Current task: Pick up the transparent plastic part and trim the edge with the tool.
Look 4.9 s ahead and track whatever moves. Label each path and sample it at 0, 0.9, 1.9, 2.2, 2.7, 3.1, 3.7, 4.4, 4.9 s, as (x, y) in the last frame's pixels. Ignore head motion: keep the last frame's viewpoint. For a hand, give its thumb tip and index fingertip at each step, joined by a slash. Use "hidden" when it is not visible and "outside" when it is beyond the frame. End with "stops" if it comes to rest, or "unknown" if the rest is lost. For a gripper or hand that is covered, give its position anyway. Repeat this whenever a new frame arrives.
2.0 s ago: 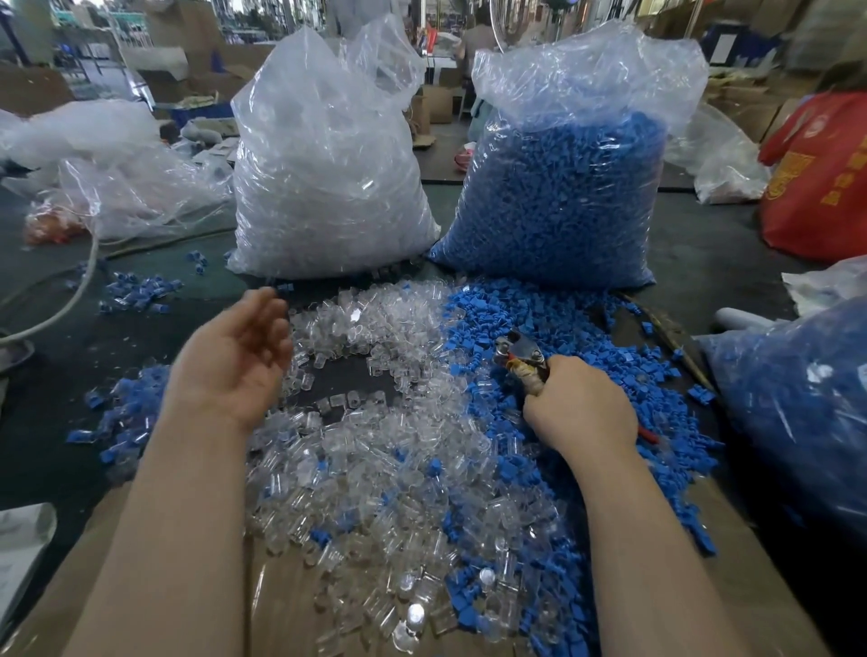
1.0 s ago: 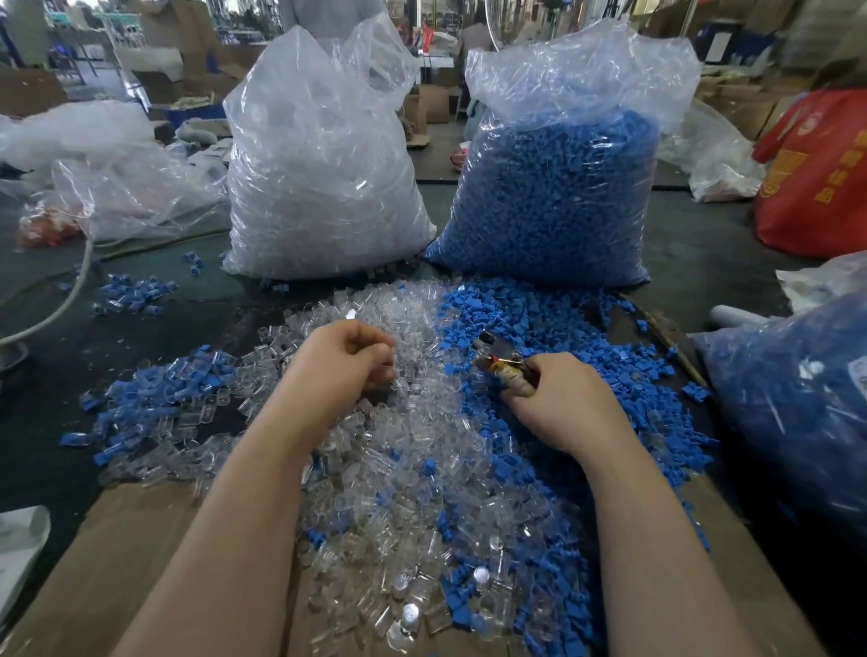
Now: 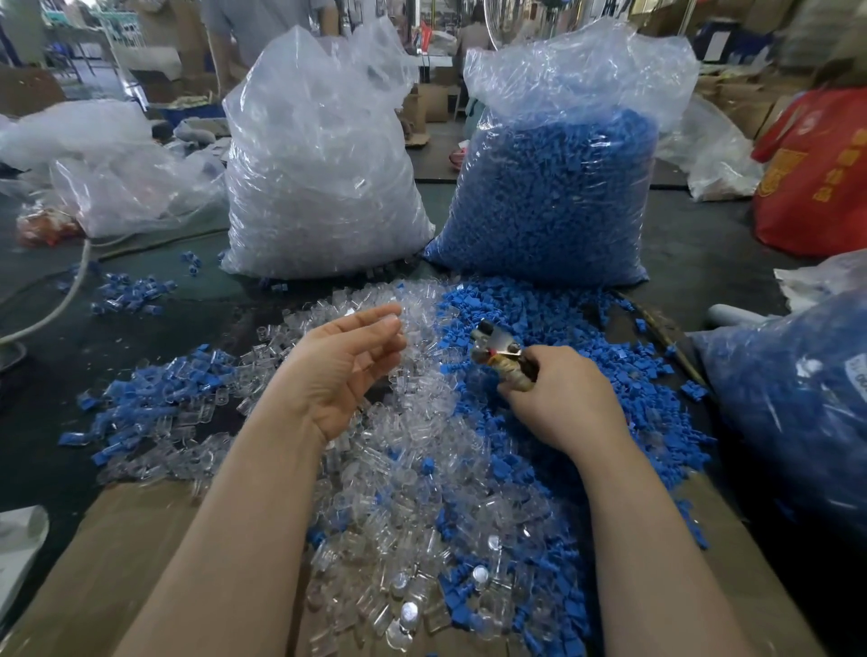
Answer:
metal pliers with taped handle: (504, 359) (517, 300) (510, 301) (504, 304) (510, 307) (492, 334) (488, 344) stops
small transparent plastic part: (398, 325) (443, 325) (464, 321) (462, 320) (449, 313) (444, 308) (449, 312) (452, 322) (449, 322)
left hand: (398, 329)/(402, 314) (442, 334)/(449, 318) (468, 337)/(468, 314) (466, 330)/(466, 310) (456, 325)/(454, 307) (452, 325)/(450, 302) (449, 330)/(451, 291) (443, 335)/(448, 306) (442, 331)/(447, 304)
right hand: (503, 379)/(522, 387) (474, 328)/(483, 328) (475, 323)/(483, 326) (474, 328)/(476, 324) (485, 332)/(485, 331) (481, 360)/(480, 353) (481, 374)/(478, 372) (499, 387)/(482, 381) (499, 379)/(481, 369)

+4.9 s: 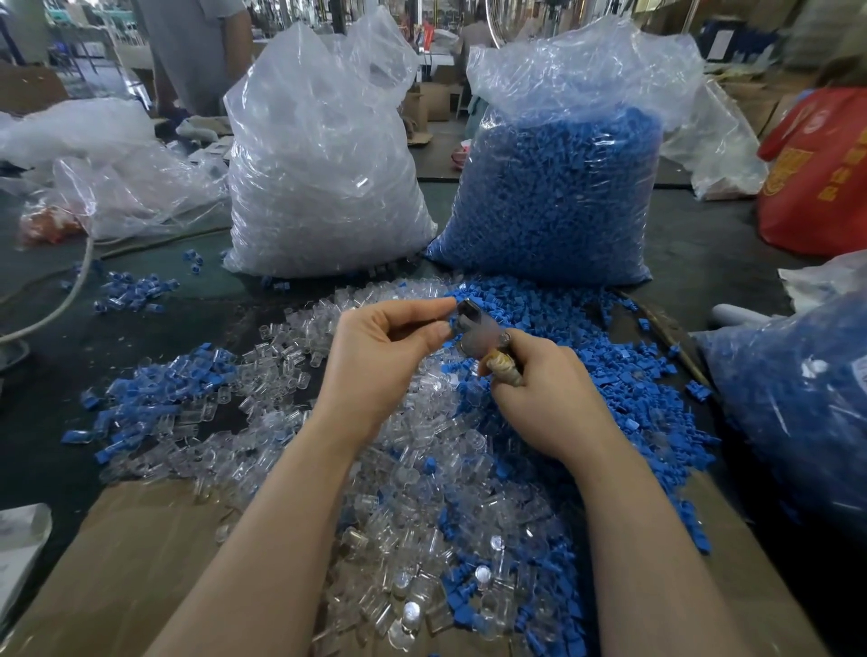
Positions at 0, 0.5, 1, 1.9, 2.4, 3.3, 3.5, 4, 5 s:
metal pliers with taped handle: (489, 345) (496, 342) (491, 345) (554, 339) (490, 359) (540, 357) (509, 362) (508, 363) (495, 309)
small transparent plastic part: (452, 321) (212, 334) hidden hidden hidden hidden hidden hidden hidden
small transparent plastic part: hidden hidden hidden hidden hidden (419, 358) (431, 355) (444, 351) (449, 346)
left hand: (445, 330)/(451, 303) (202, 326)/(217, 319) (379, 288)/(399, 313) (382, 362)/(365, 342) (418, 393)/(425, 375) (424, 360)/(416, 357) (440, 358)/(419, 358) (461, 362)/(429, 353) (456, 361)/(455, 329)
right hand: (502, 378)/(484, 368) (500, 370)/(508, 371) (498, 371)/(506, 367) (568, 382)/(600, 371) (509, 388)/(520, 383) (558, 391)/(579, 387) (534, 396)/(547, 398) (538, 399)/(546, 398) (480, 349)/(489, 361)

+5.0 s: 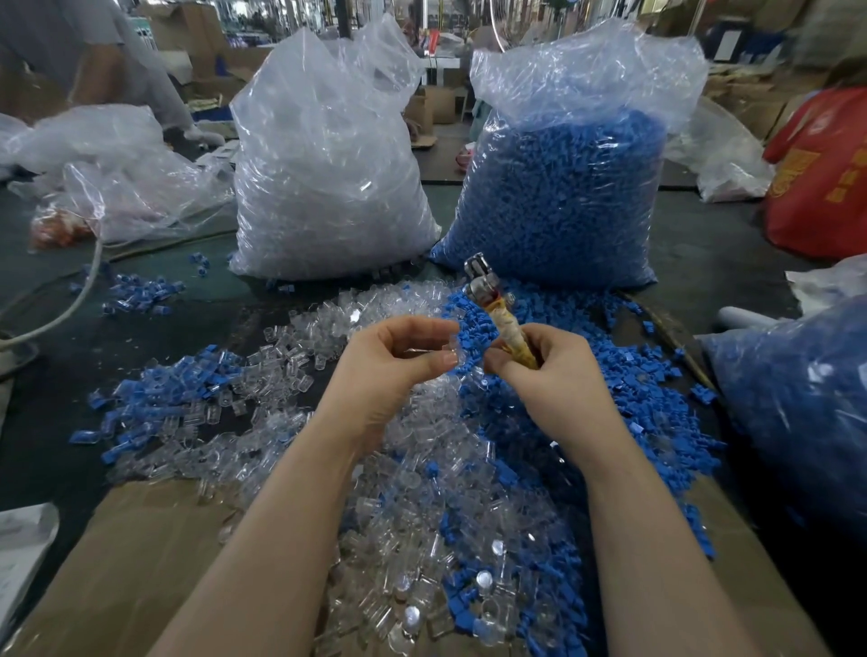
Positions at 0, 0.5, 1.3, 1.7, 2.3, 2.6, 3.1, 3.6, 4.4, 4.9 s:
metal pliers with taped handle: (499, 310) (477, 318) (485, 300) (481, 303) (489, 301) (477, 308) (495, 306) (480, 341) (475, 347) (533, 330)
small transparent plastic part: (452, 347) (456, 353) (458, 343) (459, 341) (457, 337) (459, 342) (449, 326) (431, 310) (435, 317) (236, 328)
left hand: (459, 362)/(458, 331) (459, 362)/(463, 339) (462, 356)/(462, 334) (458, 352)/(461, 332) (457, 351)/(456, 332) (460, 352)/(461, 335) (454, 341)/(445, 319) (439, 330)/(424, 302) (433, 329)/(428, 296) (232, 320)/(239, 319)
right hand: (484, 350)/(493, 363) (472, 360)/(496, 377) (470, 346)/(472, 352) (467, 347)/(467, 348) (471, 342)/(475, 349) (470, 349)/(472, 351) (477, 348)/(481, 351) (475, 390)/(484, 382) (494, 392)/(493, 380) (551, 353)/(551, 331)

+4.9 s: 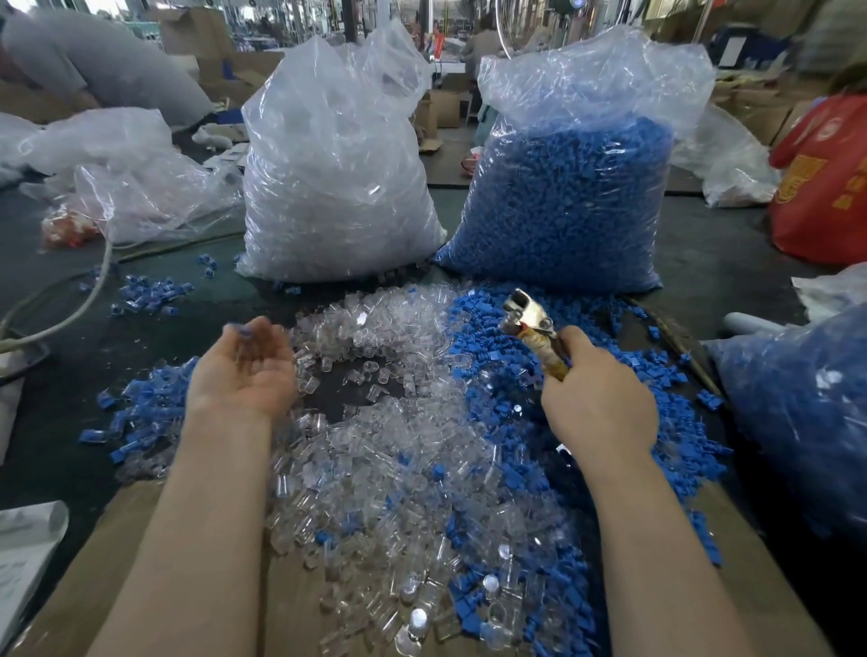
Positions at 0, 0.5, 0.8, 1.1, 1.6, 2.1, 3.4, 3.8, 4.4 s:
metal pliers with taped handle: (538, 335) (544, 368) (539, 365) (536, 330) (530, 305) (520, 299) (498, 305) (516, 305) (502, 303)
small transparent plastic part: hidden hidden hidden hidden (420, 335) (461, 342) (466, 334) (450, 311) (472, 332)
left hand: (238, 322)/(246, 321) (193, 316)/(219, 303) (388, 373)/(383, 368) (385, 384)/(392, 385) (417, 339)/(420, 333) (468, 353)/(458, 313) (469, 340)/(471, 322) (453, 325)/(444, 307) (472, 339)/(468, 326)
right hand: (557, 358)/(556, 336) (567, 402)/(580, 400) (562, 396)/(578, 394) (534, 361)/(544, 363) (513, 345)/(511, 349) (491, 335)/(498, 346) (474, 341)/(479, 348) (491, 343)/(496, 353) (480, 336)/(486, 345)

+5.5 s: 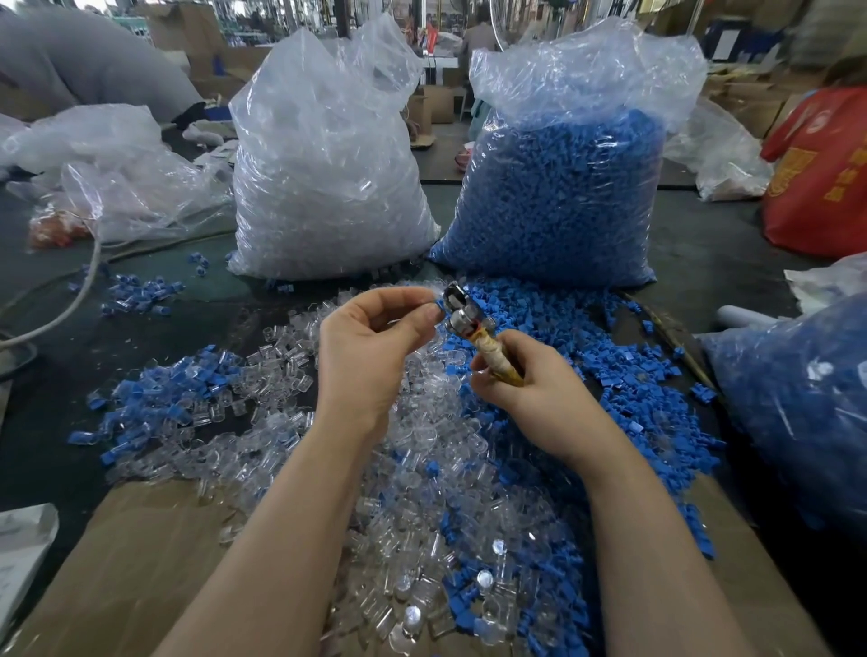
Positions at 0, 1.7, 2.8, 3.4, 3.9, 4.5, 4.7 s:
metal pliers with taped handle: (480, 336) (534, 371) (542, 297) (518, 295) (517, 294) (515, 293) (508, 295)
small transparent plastic part: hidden hidden (440, 321) (464, 338) (467, 336) (471, 331) (467, 327)
left hand: (434, 313)/(432, 297) (207, 309)/(223, 302) (449, 335)/(433, 315) (473, 353)/(464, 330) (478, 353)/(477, 320) (477, 344)/(473, 317) (474, 343)/(470, 319)
right hand: (468, 374)/(481, 373) (552, 395)/(567, 385) (514, 331)/(516, 337) (478, 331)/(490, 337) (479, 327)/(485, 335) (481, 326)/(485, 331) (478, 327)/(479, 331)

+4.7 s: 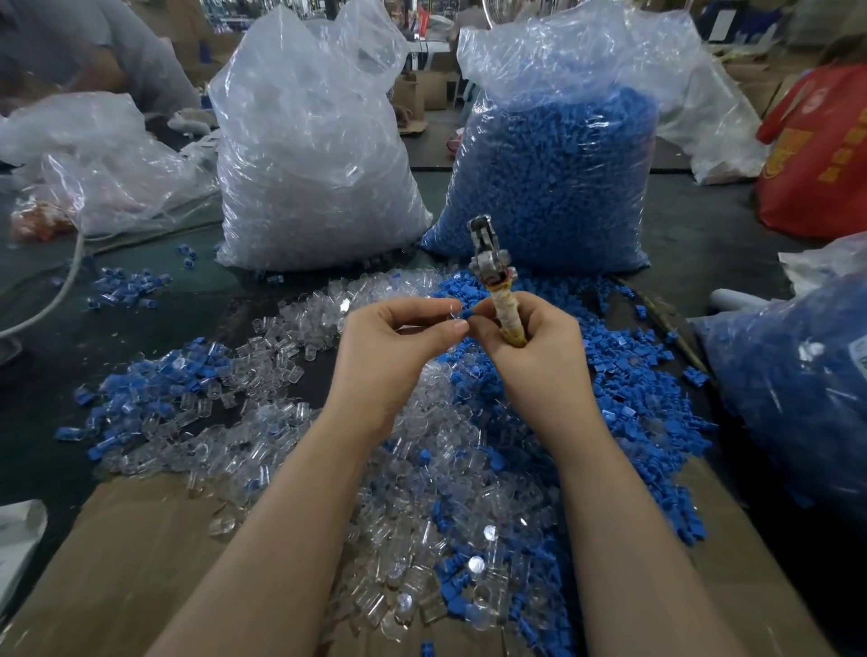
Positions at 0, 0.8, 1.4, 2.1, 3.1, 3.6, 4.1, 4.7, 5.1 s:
metal pliers with taped handle: (497, 280) (498, 281) (485, 288) (474, 326) (471, 326) (507, 321) (515, 341) (511, 355) (510, 342)
small transparent plastic part: (457, 314) (443, 305) (451, 318) (429, 290) (429, 289) (240, 297) hidden hidden hidden
left hand: (464, 330)/(459, 306) (448, 319)/(441, 299) (455, 330)/(453, 313) (432, 305)/(420, 288) (432, 306)/(422, 279) (236, 292)/(246, 293) (164, 325)/(188, 304) (367, 355)/(374, 337) (384, 362)/(385, 349)
right hand: (468, 314)/(469, 318) (468, 315)/(467, 316) (461, 321)/(463, 330) (464, 360)/(474, 360) (493, 372)/(478, 362) (508, 342)/(520, 354) (531, 364)/(544, 372) (532, 384)/(545, 381) (527, 371)/(541, 365)

